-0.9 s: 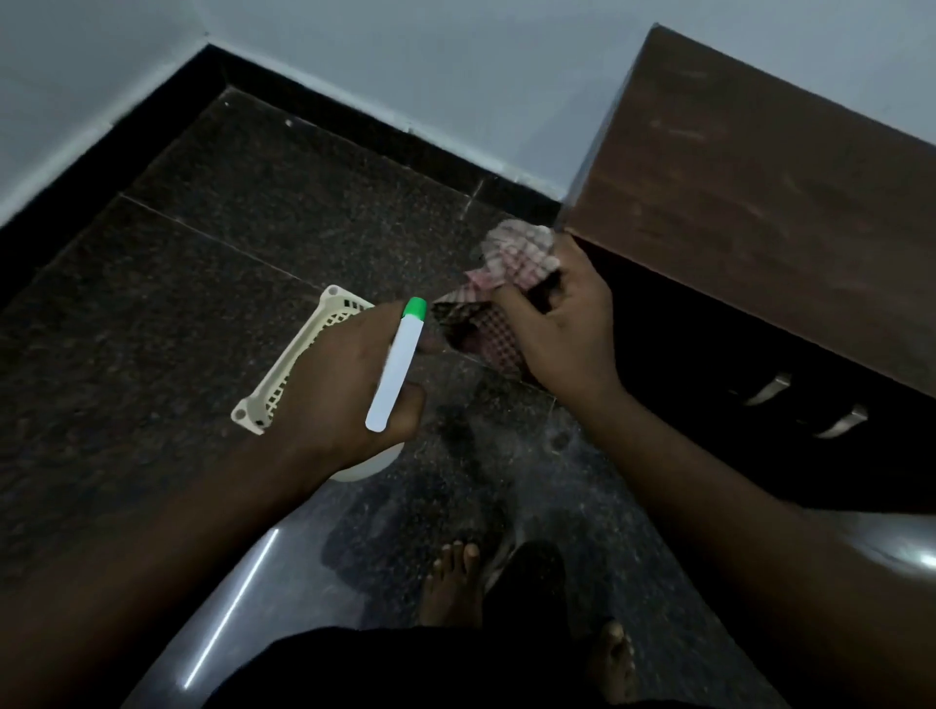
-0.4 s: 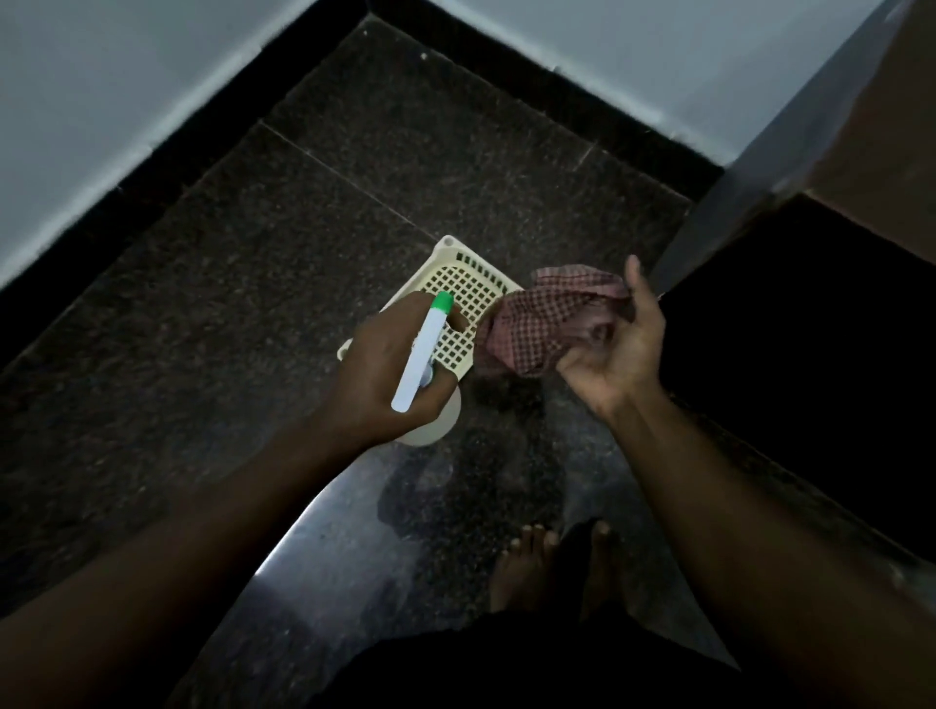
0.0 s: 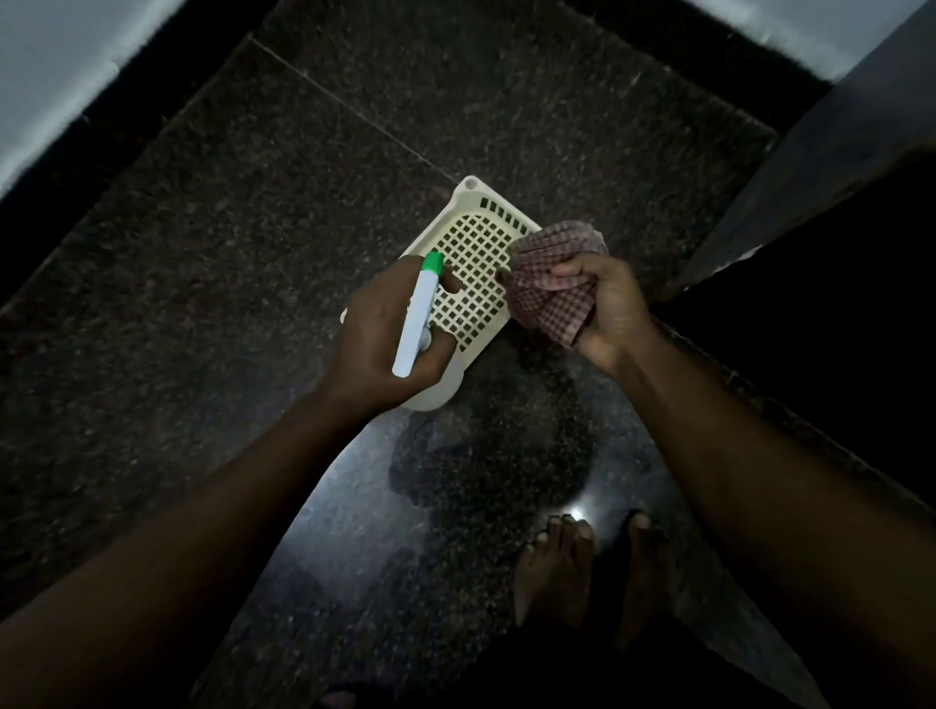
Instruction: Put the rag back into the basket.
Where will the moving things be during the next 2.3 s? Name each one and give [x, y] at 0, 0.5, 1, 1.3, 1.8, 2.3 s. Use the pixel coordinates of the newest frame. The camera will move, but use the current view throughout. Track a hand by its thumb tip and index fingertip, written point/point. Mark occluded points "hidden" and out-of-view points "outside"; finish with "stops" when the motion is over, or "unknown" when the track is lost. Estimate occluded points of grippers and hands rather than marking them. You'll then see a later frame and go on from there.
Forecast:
red checkered rag: [553, 281] [489, 260] [478, 251] [462, 265] [457, 268] [432, 271]
white spray bottle with green nozzle: [424, 341] [419, 326] [419, 318] [420, 315] [403, 303] [398, 309]
left hand: [441, 328]/[453, 288] [430, 313]/[439, 279] [431, 307]/[433, 275] [429, 304]/[432, 275] [409, 289]/[414, 251] [415, 286]/[399, 247]
right hand: [551, 275]/[521, 263] [507, 260]/[486, 254] [488, 236]/[482, 224] [470, 223]/[465, 211] [483, 237]/[468, 218] [445, 262]/[424, 249]

